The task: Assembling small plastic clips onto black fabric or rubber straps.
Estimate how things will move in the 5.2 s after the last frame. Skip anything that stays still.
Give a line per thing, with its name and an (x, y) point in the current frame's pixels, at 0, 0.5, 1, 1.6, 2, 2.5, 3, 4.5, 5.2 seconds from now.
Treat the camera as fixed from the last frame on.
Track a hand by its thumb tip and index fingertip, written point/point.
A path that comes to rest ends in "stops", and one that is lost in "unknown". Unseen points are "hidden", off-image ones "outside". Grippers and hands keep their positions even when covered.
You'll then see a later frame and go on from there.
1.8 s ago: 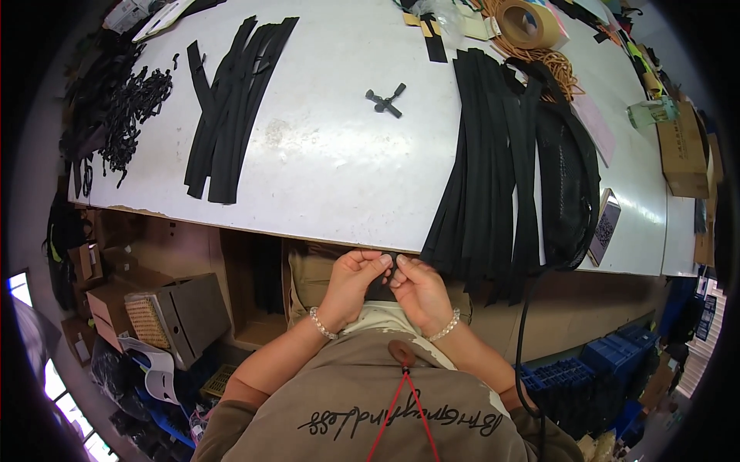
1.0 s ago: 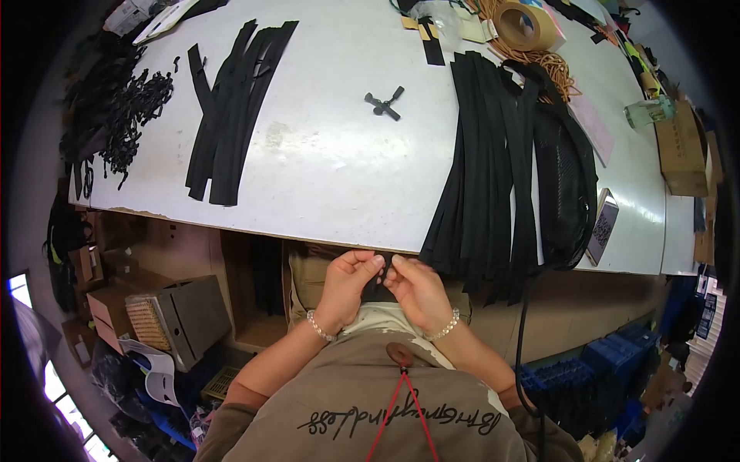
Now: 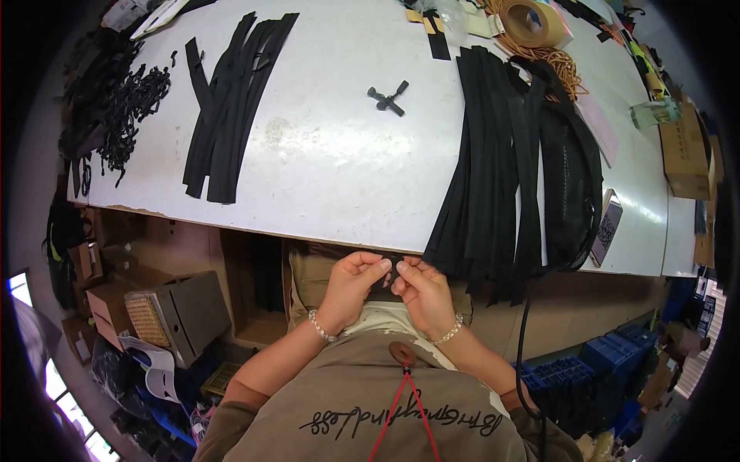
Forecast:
black zipper strap: (392, 277) (392, 276) (393, 283) (391, 275) (392, 274) (394, 289) (394, 285) (393, 293) (391, 308)
left hand: (385, 265)/(387, 263) (385, 262)/(387, 261) (384, 280)/(384, 273) (386, 262)/(390, 262) (388, 259)/(392, 259) (388, 289)/(386, 278) (389, 285)/(388, 274) (381, 302)/(381, 299) (392, 295)/(393, 289)
right hand: (404, 267)/(402, 263) (403, 260)/(404, 265) (405, 278)/(404, 273) (403, 265)/(400, 263) (405, 259)/(402, 260) (405, 286)/(408, 279) (404, 282)/(406, 275) (402, 303)/(408, 294) (406, 291)/(392, 268)

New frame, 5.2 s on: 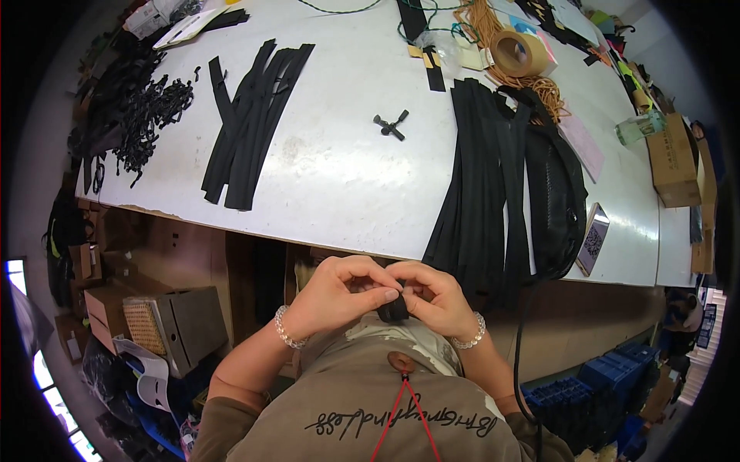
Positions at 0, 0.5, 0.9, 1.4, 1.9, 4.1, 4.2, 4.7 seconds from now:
black zipper strap: (393, 307) (395, 299) (397, 303) (374, 316) (390, 291) (239, 97) (240, 106) hidden
left hand: (394, 293)/(395, 289) (393, 257)/(396, 259) (387, 262)/(390, 273) (352, 244)/(359, 257) (378, 255)/(381, 258) (246, 79)/(243, 76) (255, 93)/(243, 79) outside
right hand: (406, 294)/(394, 272) (401, 282)/(393, 279) (391, 281)/(378, 279) (395, 331)/(379, 333) (393, 296)/(383, 301) (424, 263)/(421, 253) (481, 223)/(482, 213) (498, 183)/(505, 188)

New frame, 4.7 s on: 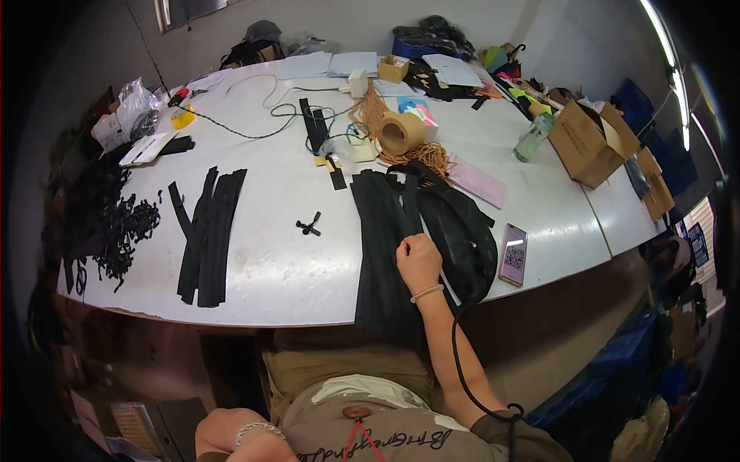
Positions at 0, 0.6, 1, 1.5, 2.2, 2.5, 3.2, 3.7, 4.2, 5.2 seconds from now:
black zipper strap: (409, 231) (424, 245) (356, 317) (343, 339) (343, 341) (294, 328) (355, 360) (345, 368) (349, 372) (347, 358)
left hand: outside outside (323, 304)/(325, 279) (330, 311)/(338, 302) (332, 314)/(340, 301) (232, 291)/(233, 277) (288, 374)/(291, 367) (321, 332)/(331, 333) (339, 340)/(337, 341) (322, 313)/(323, 314)
right hand: (402, 244)/(409, 246) (436, 242)/(436, 249) (372, 330)/(373, 329) (357, 352)/(359, 352) (356, 359)/(356, 360) (355, 359)/(358, 351) (372, 313)/(375, 313) (343, 345)/(348, 350) (346, 333)/(352, 342) (348, 320)/(346, 320)

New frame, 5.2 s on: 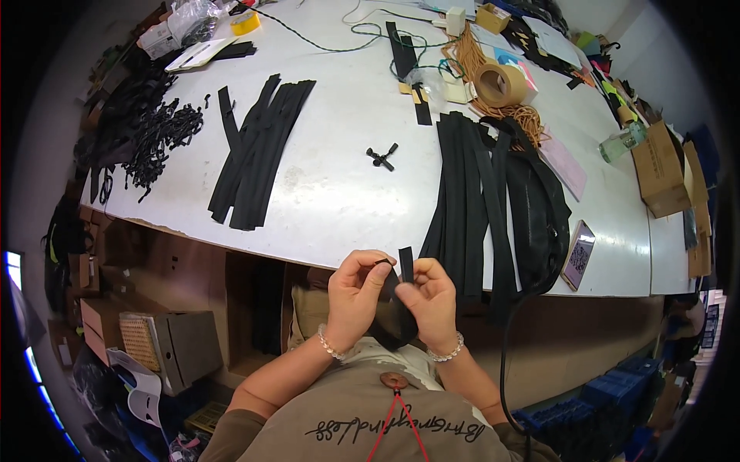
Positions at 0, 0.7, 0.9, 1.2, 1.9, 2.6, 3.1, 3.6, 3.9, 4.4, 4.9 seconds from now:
black zipper strap: (397, 323) (415, 330) (420, 325) (422, 321) (427, 326) (412, 344) (415, 346) (415, 344) (414, 348) (411, 352) (409, 352)
small black zipper slider clip: (380, 159) (380, 159) (380, 159) (380, 159) (383, 221) (393, 269) (400, 276) (407, 287) stops
left hand: (384, 266)/(384, 265) outside (366, 323)/(367, 339) (365, 152)/(374, 138) (384, 230)/(383, 222) (385, 266)/(399, 263) (390, 275)/(404, 270) (408, 301)/(414, 282) (400, 292)/(406, 275) stops
right hand: (411, 279)/(407, 279) (424, 274)/(427, 264) (427, 271)/(430, 260) (426, 269)/(428, 259) (424, 281)/(423, 261) (406, 294)/(403, 284) (414, 295)/(413, 292) (419, 290)/(418, 284) (420, 295)/(419, 291) (412, 303)/(412, 309) (416, 301)/(418, 310)

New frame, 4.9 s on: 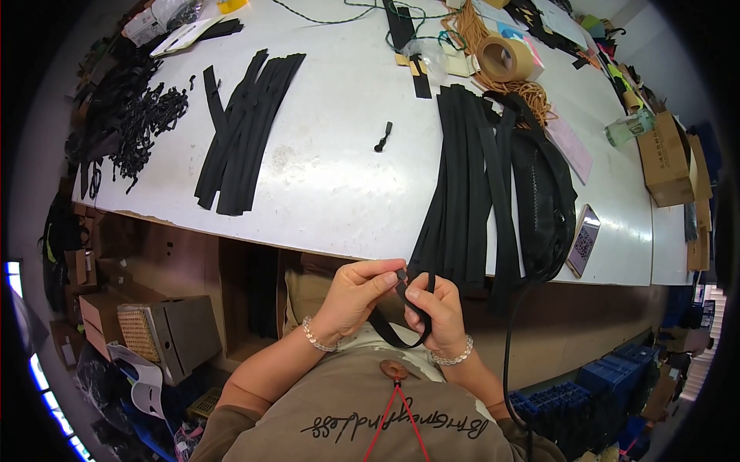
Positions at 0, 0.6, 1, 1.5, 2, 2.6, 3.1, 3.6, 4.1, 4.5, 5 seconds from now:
black zipper strap: (406, 343) (403, 346) (402, 346) (400, 348) (396, 350) (395, 351) (394, 352) (389, 345) (378, 330) (374, 332) (370, 335)
small black zipper slider clip: (401, 276) (399, 280) (397, 281) (392, 285) (390, 283) (390, 287) (388, 291) (376, 286) hidden hidden hidden
left hand: (393, 278)/(401, 266) (395, 284)/(403, 273) (394, 288)/(401, 278) (390, 291)/(396, 282) (387, 287)/(390, 275) (388, 291)/(393, 282) (389, 297)/(394, 288) (380, 291)/(386, 282) (376, 288)/(386, 282) (373, 306)/(379, 301) (369, 308)/(381, 306)
right hand: (414, 289)/(415, 298) (412, 290)/(414, 303) (410, 294)/(410, 302) (408, 296)/(411, 307) (405, 298)/(407, 309) (404, 297)/(408, 310) (402, 301)/(405, 311) (401, 296)/(398, 304) (403, 298)/(395, 308) (391, 321)/(392, 331) (385, 327)/(385, 337)

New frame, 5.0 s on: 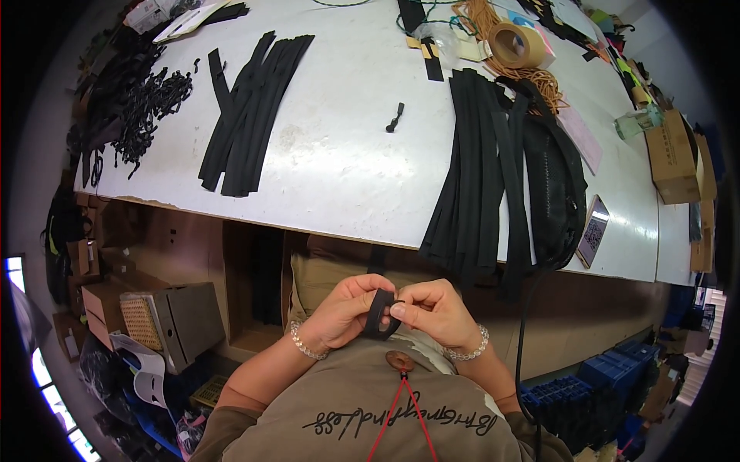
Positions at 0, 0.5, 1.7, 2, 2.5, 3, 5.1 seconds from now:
black zipper strap: (380, 320) (383, 317) (384, 320) (386, 320) (388, 315) (387, 293) (386, 309)
left hand: (380, 292)/(391, 290) (381, 291)/(391, 282) (389, 296)/(396, 294) (387, 296)/(397, 293) (387, 290)/(397, 285) (379, 277)/(386, 269) (383, 288)/(385, 287)
right hand: (396, 312)/(396, 323) (400, 300)/(405, 313) (401, 308)/(416, 315) (402, 311)/(418, 316) (400, 304)/(411, 311) (397, 288)/(399, 292) (393, 290)/(398, 303)

